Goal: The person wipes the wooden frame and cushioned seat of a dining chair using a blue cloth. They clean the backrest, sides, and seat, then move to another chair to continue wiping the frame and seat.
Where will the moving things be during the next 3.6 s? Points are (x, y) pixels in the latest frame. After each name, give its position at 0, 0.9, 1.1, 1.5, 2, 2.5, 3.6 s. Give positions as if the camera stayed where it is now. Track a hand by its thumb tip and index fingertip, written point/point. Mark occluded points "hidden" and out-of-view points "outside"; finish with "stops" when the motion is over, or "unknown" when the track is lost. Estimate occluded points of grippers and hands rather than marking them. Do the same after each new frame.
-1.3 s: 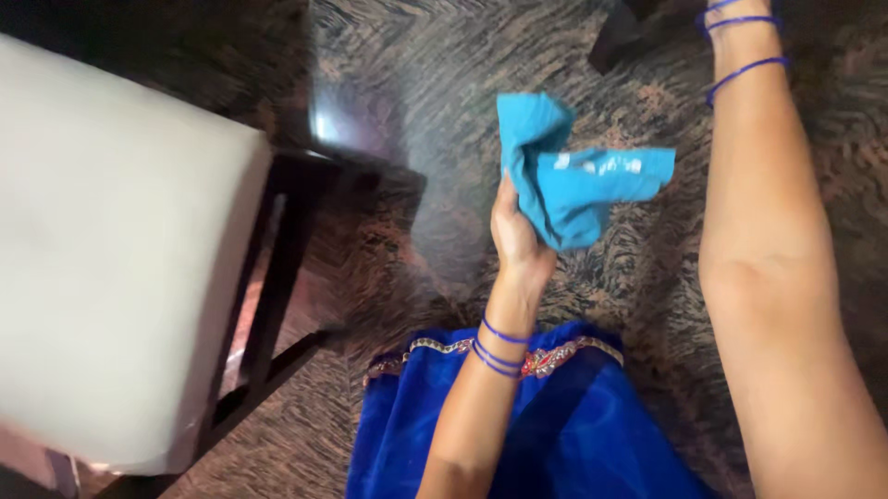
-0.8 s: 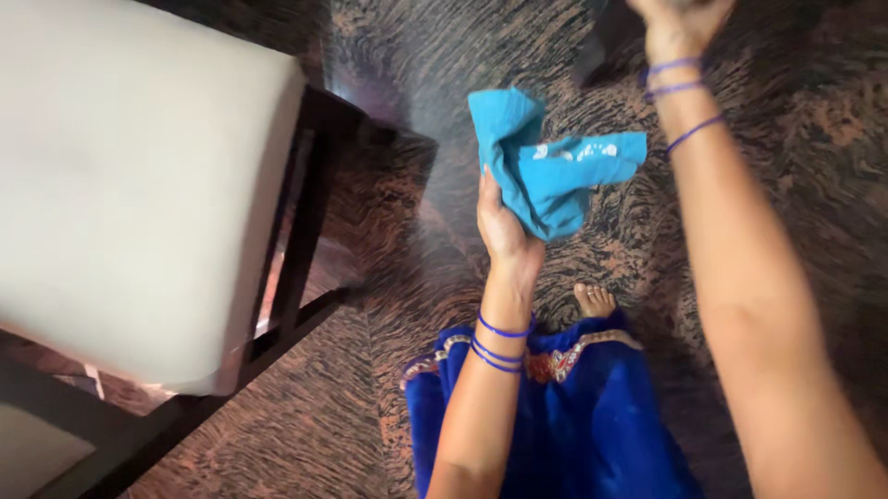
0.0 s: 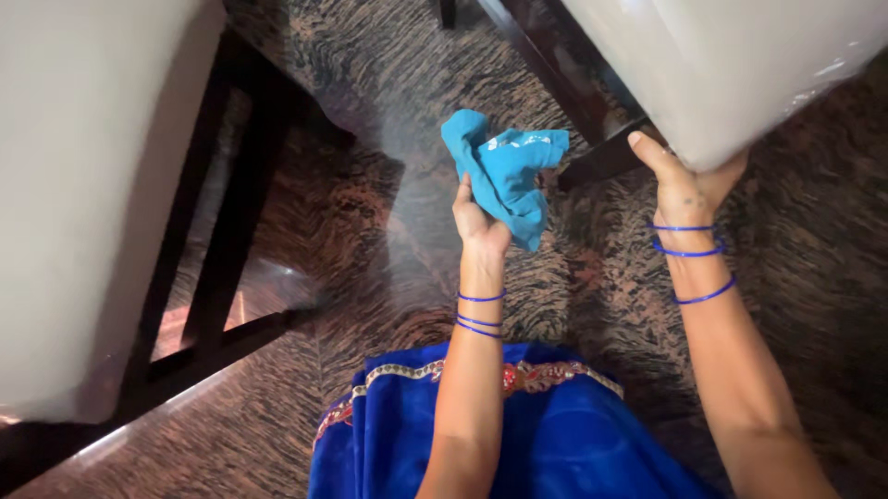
blue cloth: (502, 173) (459, 102) (454, 63) (516, 71) (558, 129) (464, 77) (593, 157)
dark wooden dining chair with cream cushioned seat: (680, 62) (696, 111) (695, 113) (699, 116) (698, 116) (694, 125) (701, 134)
left hand: (465, 173)/(490, 153) (479, 122)/(452, 108) (506, 63)/(485, 36) (555, 105)/(546, 78) (598, 161)/(595, 129) (475, 22)/(457, 21) (644, 208)/(658, 184)
right hand: (634, 140)/(704, 100) (685, 220)/(746, 191) (680, 232)/(759, 206) (666, 206)/(697, 185) (664, 205)/(708, 179) (665, 209)/(700, 192) (691, 232)/(736, 186)

